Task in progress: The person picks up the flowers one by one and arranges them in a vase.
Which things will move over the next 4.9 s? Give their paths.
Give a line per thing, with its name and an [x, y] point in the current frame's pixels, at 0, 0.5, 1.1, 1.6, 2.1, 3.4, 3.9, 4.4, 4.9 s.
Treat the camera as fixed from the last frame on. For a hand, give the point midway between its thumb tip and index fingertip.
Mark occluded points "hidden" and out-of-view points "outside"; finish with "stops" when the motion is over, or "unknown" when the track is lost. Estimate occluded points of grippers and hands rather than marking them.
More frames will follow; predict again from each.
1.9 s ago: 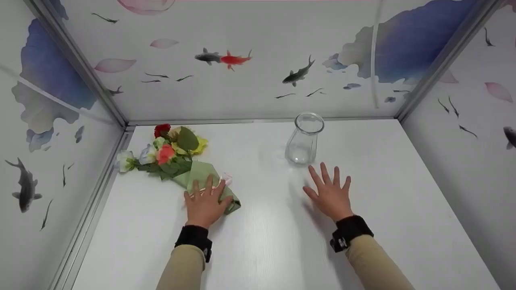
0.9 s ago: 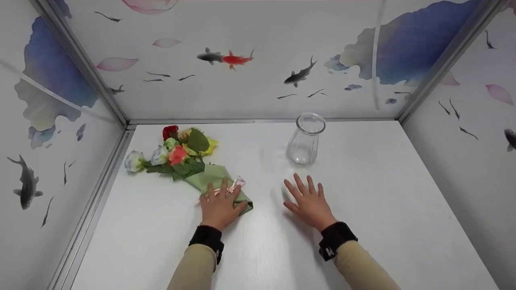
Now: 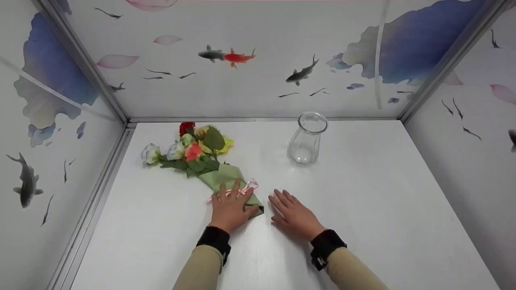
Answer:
bunch of artificial flowers: [193, 150] [200, 149] [205, 148] [212, 147] [220, 145] [242, 144] stops
green wrapping paper: [230, 187] [236, 188] [238, 188] [243, 190] [246, 192] [258, 199] stops
pink ribbon: [243, 189] [249, 191] [251, 193] [255, 196] [258, 199] [264, 205] stops
right hand: [275, 207] [272, 212] [272, 213] [273, 214] [274, 218] [279, 228] [280, 229] [283, 223] [291, 202]

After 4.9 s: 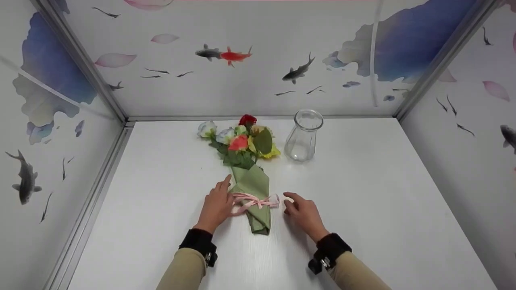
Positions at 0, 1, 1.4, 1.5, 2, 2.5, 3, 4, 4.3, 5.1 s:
left hand: [236, 185] [243, 195] [246, 194] [246, 194] [242, 193] [233, 191] [223, 190] [203, 187] [198, 188] [190, 190]
right hand: [287, 198] [265, 209] [266, 207] [267, 207] [269, 207] [271, 208] [271, 209] [273, 210] [276, 210] [289, 209]

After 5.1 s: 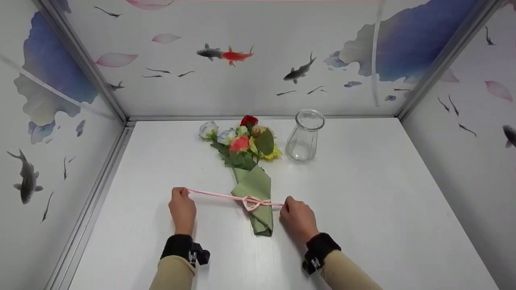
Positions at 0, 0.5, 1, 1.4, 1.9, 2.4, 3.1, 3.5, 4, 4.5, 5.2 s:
pink ribbon: [252, 201] [252, 202] [251, 202] [248, 203] [245, 204] stops
left hand: [191, 191] [181, 195] [177, 196] [172, 198] [167, 202] [162, 207] [160, 205] [172, 194] [228, 195] [248, 203] [248, 205]
right hand: [290, 209] [299, 209] [307, 210] [311, 210] [317, 210] [324, 210] [325, 209] [327, 202] [302, 190] [271, 198] [252, 209]

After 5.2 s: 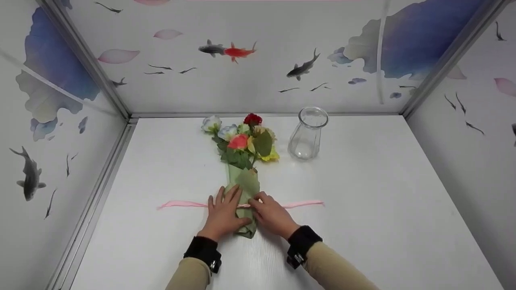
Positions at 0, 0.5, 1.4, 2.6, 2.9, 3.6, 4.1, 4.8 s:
pink ribbon: [245, 205] [247, 207] [253, 206] [260, 199] [263, 199] [271, 200] [278, 198] [288, 199]
right hand: [255, 207] [256, 207] [263, 205] [281, 191] [288, 190] [301, 189] [316, 187] [334, 187]

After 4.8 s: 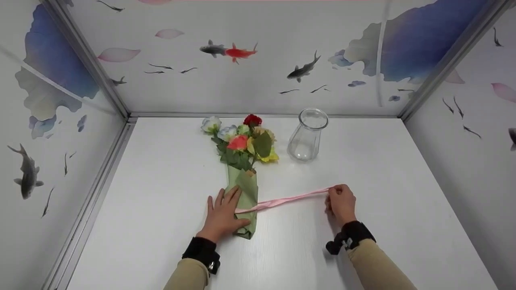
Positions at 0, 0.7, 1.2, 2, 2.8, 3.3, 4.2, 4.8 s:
green wrapping paper: [243, 199] [243, 199] [243, 199] [243, 199] [243, 199] [243, 199] [256, 195] [259, 194]
pink ribbon: [287, 200] [312, 200] [333, 199] [341, 201] stops
right hand: [334, 189] [360, 192] [389, 195] [401, 195] [368, 180] [327, 177] [276, 198] [281, 196]

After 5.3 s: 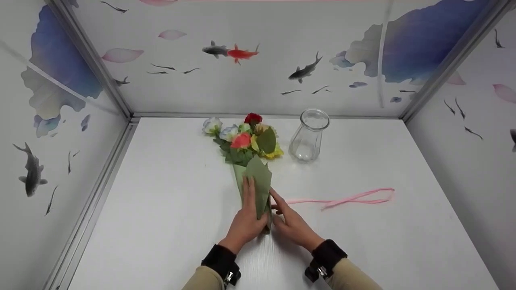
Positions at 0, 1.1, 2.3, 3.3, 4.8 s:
green wrapping paper: [256, 193] [236, 194] [220, 191] [210, 189] [216, 189]
left hand: [262, 195] [210, 189] [192, 191] [174, 186] [241, 204]
right hand: [275, 203] [273, 210] [271, 208] [261, 226] [256, 234]

